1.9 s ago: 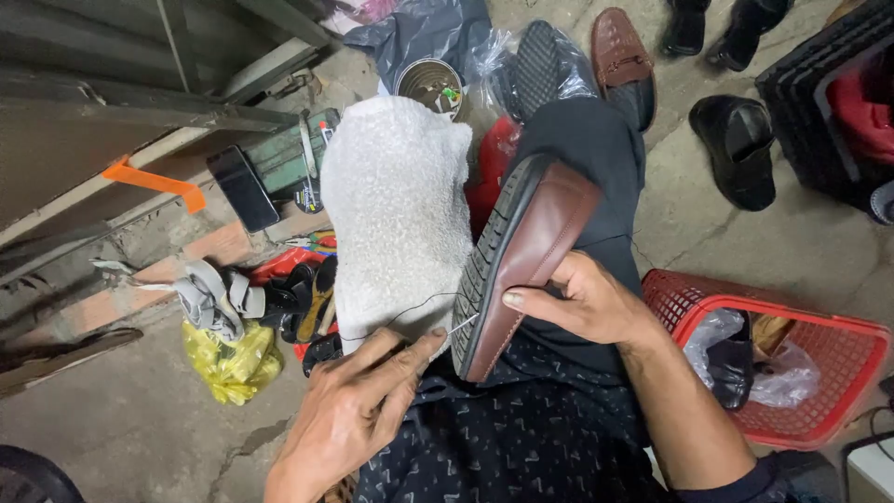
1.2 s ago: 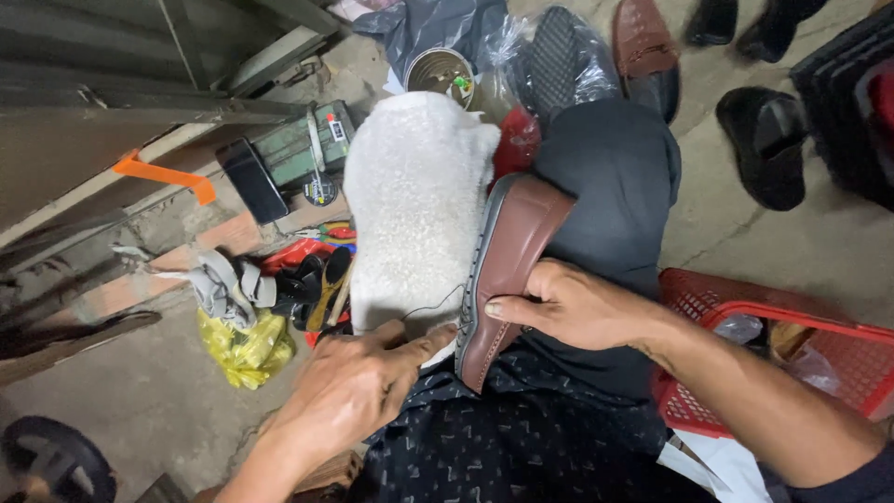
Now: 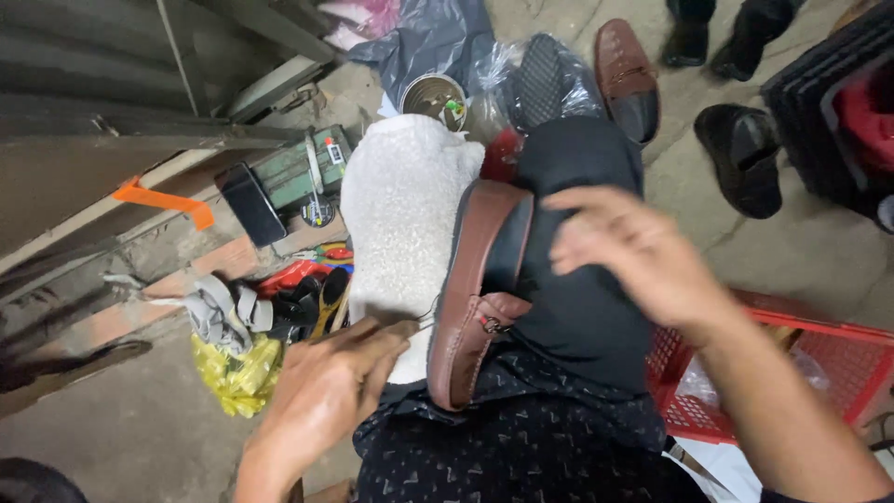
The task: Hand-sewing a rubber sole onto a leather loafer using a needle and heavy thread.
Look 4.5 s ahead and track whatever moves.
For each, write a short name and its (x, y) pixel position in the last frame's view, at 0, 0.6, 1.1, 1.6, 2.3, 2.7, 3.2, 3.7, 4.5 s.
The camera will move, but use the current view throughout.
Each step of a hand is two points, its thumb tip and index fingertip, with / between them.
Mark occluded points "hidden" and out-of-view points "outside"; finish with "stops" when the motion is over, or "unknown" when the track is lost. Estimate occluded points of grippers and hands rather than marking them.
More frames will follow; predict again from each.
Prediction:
brown leather loafer with black rubber sole: (478, 293) (478, 293) (478, 293) (478, 293) (491, 302) (497, 307) (494, 304) (496, 305) (499, 297)
sewing awl needle: (415, 330) (419, 333) (415, 337) (419, 336) (433, 341) (448, 336) stops
heavy black thread: (416, 317) (422, 319) (418, 317) (417, 324) (432, 306) (442, 302) (436, 293) (434, 292) (428, 293)
left hand: (393, 358)/(413, 344) (391, 355)/(419, 340) (391, 361)/(416, 337) (388, 365)/(416, 336) (409, 371)/(433, 338) (404, 369)/(448, 348) (424, 363)/(449, 327) (411, 363)/(446, 334) (428, 368)/(448, 322)
right hand: (570, 233)/(547, 208) (543, 296)/(533, 289) (531, 300)/(522, 301) (564, 270)/(535, 282) (514, 300)/(499, 320) (502, 316)/(481, 328) (502, 309)/(480, 325) (503, 312)/(483, 325) (500, 305)/(488, 325)

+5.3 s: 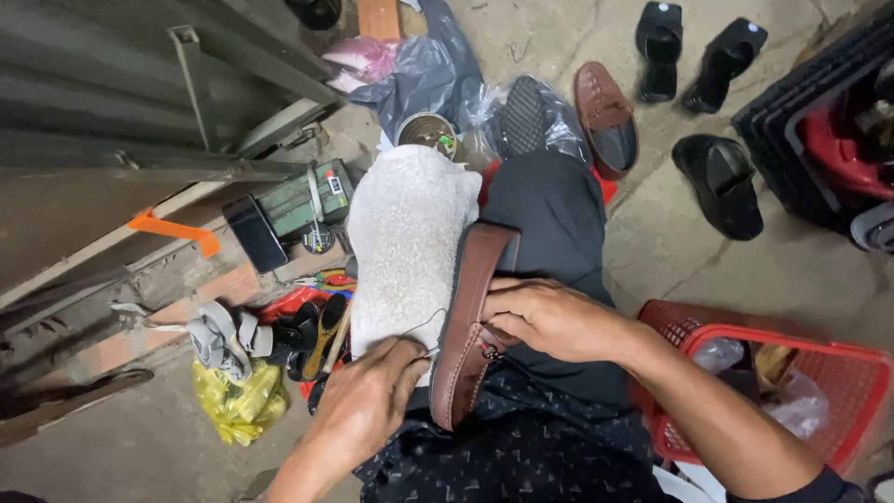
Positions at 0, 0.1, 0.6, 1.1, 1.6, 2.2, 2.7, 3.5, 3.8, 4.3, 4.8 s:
brown leather loafer with black rubber sole: (471, 324) (471, 323) (463, 322) (466, 329) (483, 326) (477, 332) (506, 323) (484, 310) (484, 297) stops
sewing awl needle: (425, 356) (424, 356) (344, 372) (364, 362) (427, 390) (380, 471) (430, 416) (255, 437) (227, 465) (226, 413) (401, 344)
heavy black thread: (427, 320) (428, 320) (395, 343) (398, 345) (415, 337) (397, 348) (404, 352) (403, 353) (401, 363) (402, 347) (427, 338)
left hand: (422, 365)/(420, 362) (430, 365)/(414, 364) (372, 377)/(324, 399) (361, 365)/(373, 395) (413, 386)/(413, 383) (406, 428)/(369, 470) (405, 396)/(417, 357) (289, 426)/(288, 418) (231, 446)/(240, 469) (238, 406)/(216, 400) (412, 354)/(411, 323)
right hand: (488, 320)/(464, 327) (488, 320)/(466, 324) (480, 321)/(465, 329) (513, 302)/(511, 283) (482, 301)/(469, 289) (449, 316)/(473, 331) (491, 309)/(496, 311) (475, 289)/(482, 302) (534, 309)/(527, 292) (541, 321)/(568, 321) (557, 304)/(581, 308)

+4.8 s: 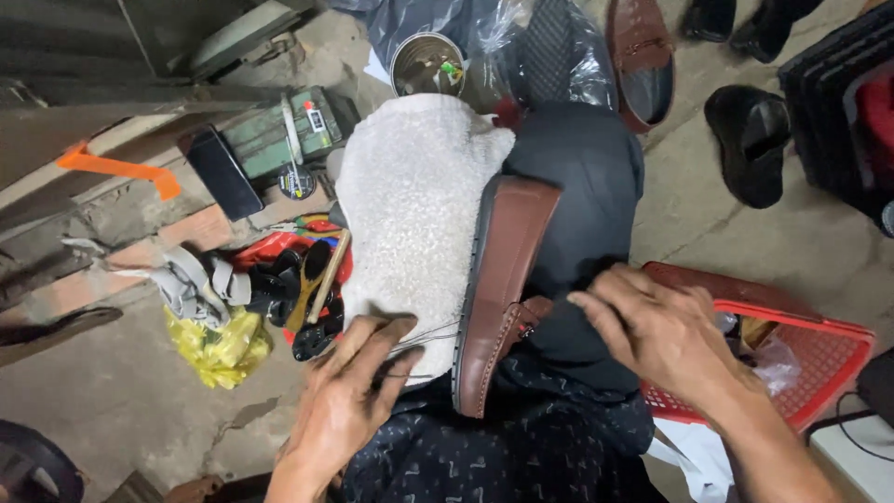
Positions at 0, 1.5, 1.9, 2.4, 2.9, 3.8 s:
brown leather loafer with black rubber sole: (499, 291) (499, 291) (499, 291) (519, 297) (520, 306) (514, 304)
sewing awl needle: (402, 345) (439, 409) (397, 390) (385, 382) (436, 401) (437, 371)
heavy black thread: (430, 333) (393, 336) (381, 332) (388, 317) stops
left hand: (414, 357)/(414, 321) (447, 369)/(455, 345) (424, 368)/(432, 356) (358, 441)/(367, 394) (393, 446)/(425, 403) (361, 431)/(379, 460)
right hand: (581, 303)/(605, 308) (646, 167)/(652, 188) (607, 229)/(586, 236) (513, 344)/(502, 317) (504, 354)/(492, 331) (492, 353)/(470, 362)

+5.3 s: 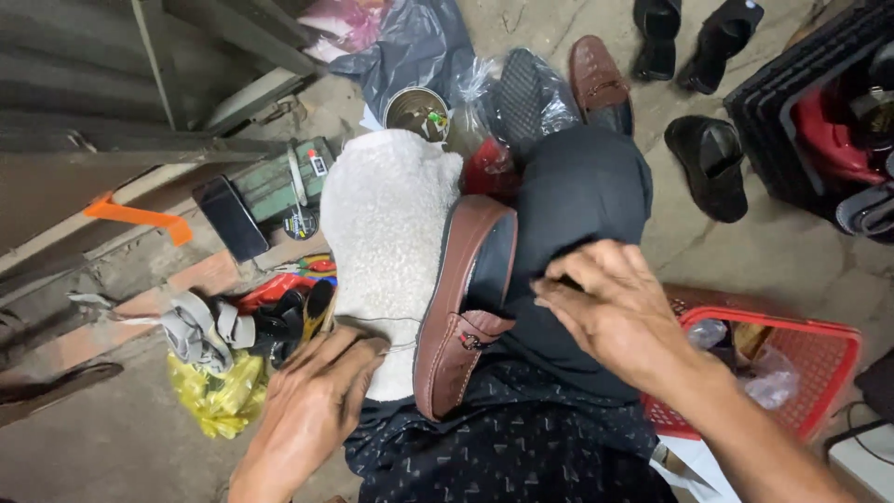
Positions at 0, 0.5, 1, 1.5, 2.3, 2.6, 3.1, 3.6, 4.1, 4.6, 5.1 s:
brown leather loafer with black rubber sole: (464, 305) (464, 305) (475, 312) (478, 310) (483, 310) (485, 313) (475, 313) (470, 315) (479, 324) (493, 312) (485, 325)
sewing awl needle: (388, 347) (392, 356) (416, 356) (421, 354) (428, 368) (428, 364) (421, 363) (304, 379) (331, 387) (391, 421) (389, 480)
heavy black thread: (388, 319) (374, 324) (388, 322) (388, 316) (388, 315) (389, 314) (398, 319) (393, 340) (398, 338) (400, 323) (401, 323)
left hand: (371, 362)/(382, 356) (374, 379)/(383, 364) (377, 398)/(411, 379) (355, 421)/(416, 384) (410, 413)/(430, 350) (416, 414)/(424, 353) (422, 371)/(417, 374) (339, 395)/(288, 371) (365, 375)/(351, 402) (423, 409)/(432, 413) (416, 439)/(378, 480)
right hand: (539, 301)/(533, 281) (543, 299)/(520, 296) (471, 329)/(451, 331) (478, 330)/(455, 332) (482, 334)/(464, 339) (480, 335)/(462, 337) (504, 317)/(472, 320) (504, 313)/(466, 318) (540, 283)/(535, 263) (485, 301)/(481, 305) (462, 315)/(505, 333)

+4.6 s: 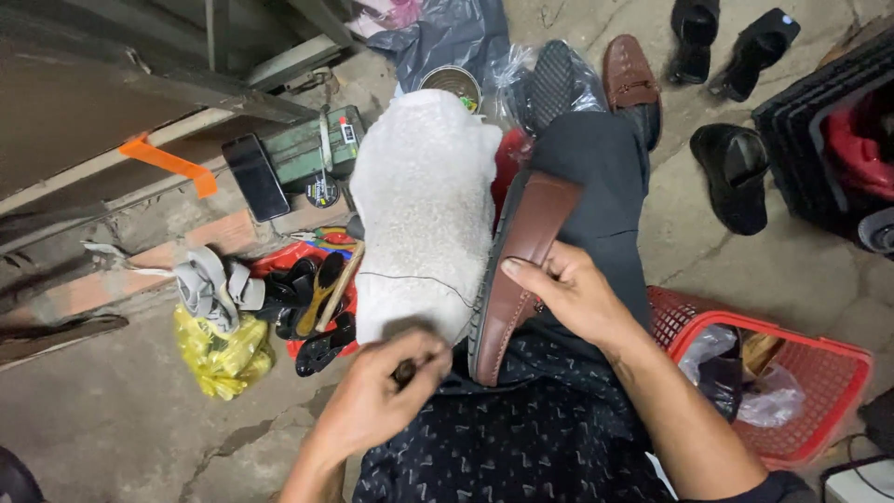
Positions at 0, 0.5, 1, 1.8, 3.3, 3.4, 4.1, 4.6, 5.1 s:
brown leather loafer with black rubber sole: (517, 275) (508, 287) (577, 253) (617, 223) (534, 175) (549, 183) (549, 197) stops
sewing awl needle: (408, 370) (403, 421) (466, 358) hidden (499, 287) (516, 291) (474, 292) (424, 280) (502, 308)
heavy black thread: (423, 279) (427, 276) (452, 278) hidden (410, 249) (415, 250) (421, 256) (468, 249) (443, 246)
left hand: (440, 362)/(448, 368) (433, 386)/(393, 421) (445, 310)/(456, 279) unknown
right hand: (510, 265)/(505, 270) (486, 276)/(527, 297) (556, 240)/(614, 273) (582, 172)/(671, 212) (544, 158)/(537, 186) (553, 169)/(559, 194) (610, 183)/(632, 197) (795, 63)/(779, 100) (736, 70)/(738, 92)

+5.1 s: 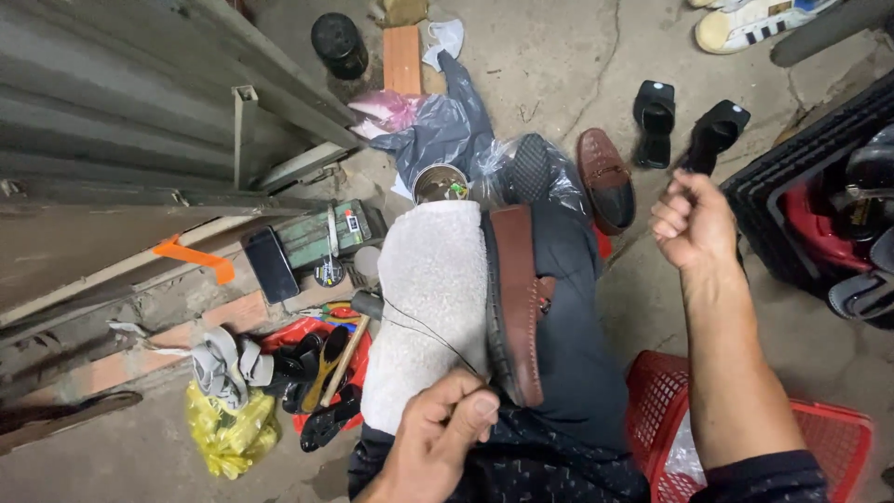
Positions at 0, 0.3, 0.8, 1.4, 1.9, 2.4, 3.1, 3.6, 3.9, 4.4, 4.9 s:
brown leather loafer with black rubber sole: (515, 305) (515, 305) (502, 310) (524, 326) (518, 324) (511, 356) (511, 357) (510, 342) (517, 341) (512, 344) (482, 354)
sewing awl needle: (475, 405) (472, 392) (365, 356) (407, 384) (434, 388) (440, 414) (443, 418) (444, 413) (452, 415) (456, 408) (419, 385)
heavy black thread: (430, 335) (431, 324) (401, 329) stops
left hand: (485, 396)/(487, 424) (486, 381)/(483, 412) (379, 363)/(371, 365) (392, 430)/(405, 384) (400, 423)/(429, 385) (395, 450)/(437, 417) (379, 465)/(445, 424) (377, 453)/(446, 406) (426, 462)/(466, 402) (413, 449)/(470, 400) (385, 407)/(420, 380)
right hand: (675, 175)/(680, 193) (657, 207)/(657, 215) (517, 314)/(526, 299) (510, 364)/(498, 359) (508, 365)/(489, 359) (500, 396)/(483, 401) (501, 395)/(484, 403) (497, 379)/(481, 391) (499, 382)/(484, 394) (499, 383)/(480, 387) (736, 282)/(742, 256)

